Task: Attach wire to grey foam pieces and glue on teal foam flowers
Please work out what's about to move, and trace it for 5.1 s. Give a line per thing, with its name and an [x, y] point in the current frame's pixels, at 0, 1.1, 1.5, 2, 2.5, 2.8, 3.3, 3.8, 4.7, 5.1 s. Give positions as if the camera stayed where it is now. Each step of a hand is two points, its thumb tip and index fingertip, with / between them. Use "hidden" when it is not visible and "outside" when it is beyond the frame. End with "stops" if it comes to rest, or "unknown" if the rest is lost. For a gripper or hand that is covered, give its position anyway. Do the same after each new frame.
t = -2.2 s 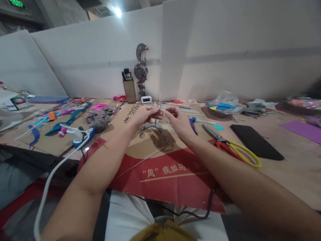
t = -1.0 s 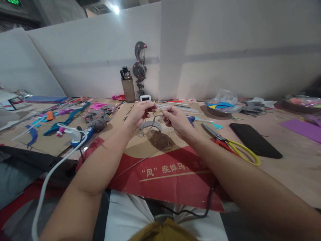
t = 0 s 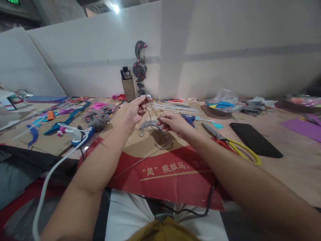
thin grey cord: [153, 116] [163, 122] [165, 122] [165, 123] [164, 126] [163, 126] [163, 123] [160, 126] [159, 131] [160, 117]
left hand: [147, 96]/[148, 98] [168, 107]/[168, 112] [169, 108]/[167, 115] [170, 112]/[168, 117] [172, 116]/[169, 121] [169, 117]/[168, 121] [167, 118]/[165, 121] [158, 118]/[155, 120] [161, 122]/[159, 123] [163, 102]/[163, 103]
right hand: [159, 118]/[159, 121] [168, 106]/[167, 108] [170, 104]/[170, 106] [170, 102]/[172, 106] [171, 105]/[173, 109] [171, 106]/[173, 108] [177, 100]/[181, 104] [178, 98]/[182, 102] [175, 102]/[179, 103] [174, 102]/[173, 106]

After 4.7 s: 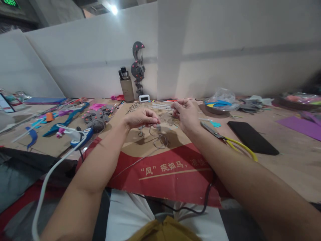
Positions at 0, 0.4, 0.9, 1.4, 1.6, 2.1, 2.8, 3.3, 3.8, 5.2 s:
thin grey cord: [157, 131] [158, 117] [158, 119] [159, 123] [159, 122] [158, 123] [158, 121] [157, 122] [160, 122] [162, 125]
left hand: [159, 122]/[158, 123] [160, 103]/[161, 104] [162, 104]/[162, 105] [153, 103]/[152, 102] [162, 111]/[166, 109] [160, 115]/[167, 114] [159, 113]/[164, 113] [161, 112]/[162, 115] [164, 112]/[164, 113] [167, 111]/[165, 114]
right hand: [173, 102]/[177, 103] [172, 102]/[171, 106] [158, 111]/[159, 113] [162, 115]/[165, 118] [161, 115]/[165, 119] [162, 115]/[162, 121] [163, 117]/[164, 120] [161, 113]/[162, 115] [164, 109]/[164, 111] [164, 107]/[164, 109]

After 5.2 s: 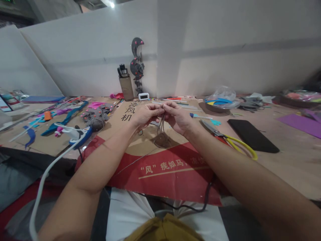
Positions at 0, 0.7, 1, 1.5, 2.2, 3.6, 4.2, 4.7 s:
thin grey cord: [161, 123] [160, 123] [162, 123] [162, 123] [163, 124] [154, 113] [160, 120] [158, 118]
left hand: [167, 109]/[165, 112] [164, 107]/[161, 109] [165, 109]/[161, 112] [164, 107]/[161, 109] [158, 102]/[152, 103] [140, 94]/[143, 93] [162, 112]/[164, 118] [158, 117]/[160, 115]
right hand: [163, 105]/[164, 107] [162, 105]/[165, 106] [161, 105]/[165, 109] [163, 101]/[160, 106] [158, 106]/[159, 112] [160, 120]/[159, 125] [162, 120]/[158, 120] [161, 117]/[159, 117]

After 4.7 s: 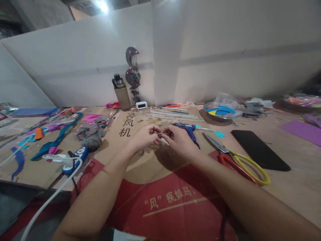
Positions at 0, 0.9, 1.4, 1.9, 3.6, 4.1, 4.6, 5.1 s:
scissors with red and yellow handles: [231, 157] [231, 157] [231, 157] [231, 157] hidden [228, 155] [206, 155] [175, 156]
left hand: [160, 135]/[162, 133] [162, 129]/[158, 134] [163, 132]/[163, 131] [160, 131]/[163, 131] [155, 123]/[155, 125] stops
right hand: [163, 134]/[161, 134] [161, 133]/[160, 128] [164, 130]/[163, 131] [163, 130]/[161, 132] [180, 125]/[177, 127] [240, 165]/[232, 161] unknown

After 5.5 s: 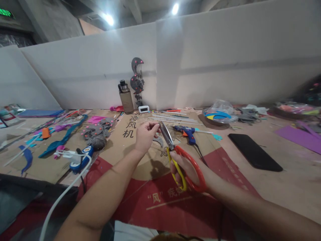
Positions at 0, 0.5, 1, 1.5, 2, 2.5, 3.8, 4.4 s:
thin grey cord: [161, 139] [161, 140] [162, 140] [165, 146] [169, 154] [168, 151] [163, 143] [164, 139]
scissors with red and yellow handles: [176, 153] [175, 153] [176, 154] [181, 156] [176, 187] [172, 185] stops
left hand: [160, 124]/[160, 125] [161, 125]/[161, 126] [161, 125]/[161, 126] [162, 126]/[162, 128] [145, 116]/[145, 117] [151, 120]/[151, 122] [157, 121]/[157, 122] [154, 119]/[155, 119]
right hand: [168, 151]/[171, 160] [168, 151]/[171, 160] [168, 151]/[171, 161] [173, 153]/[177, 164] [183, 192]/[170, 179] [169, 152]/[168, 145] [159, 140]/[157, 143] [166, 135]/[165, 137]

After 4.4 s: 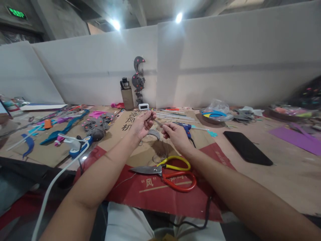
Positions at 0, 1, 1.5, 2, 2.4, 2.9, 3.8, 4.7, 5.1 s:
thin grey cord: [160, 130] [163, 138] [162, 138] [159, 128] [158, 135] [157, 133] [158, 130] [160, 129] [157, 134]
scissors with red and yellow handles: [165, 172] [165, 172] [165, 172] [165, 172] [165, 171] [172, 140] [168, 133] [171, 134] [176, 136]
left hand: [151, 111]/[152, 111] [171, 125]/[172, 130] [168, 128]/[167, 130] [159, 120]/[158, 123] [152, 117]/[151, 119] [151, 115]/[150, 118] [156, 117]/[155, 120] [157, 117]/[156, 120] [154, 115]/[153, 118]
right hand: [162, 125]/[161, 129] [170, 126]/[168, 132] [168, 123]/[167, 125] [176, 130]/[176, 134] [182, 174]/[164, 163] [170, 156]/[169, 147] [163, 135]/[165, 141] [166, 136]/[163, 134] [170, 138]/[172, 143]

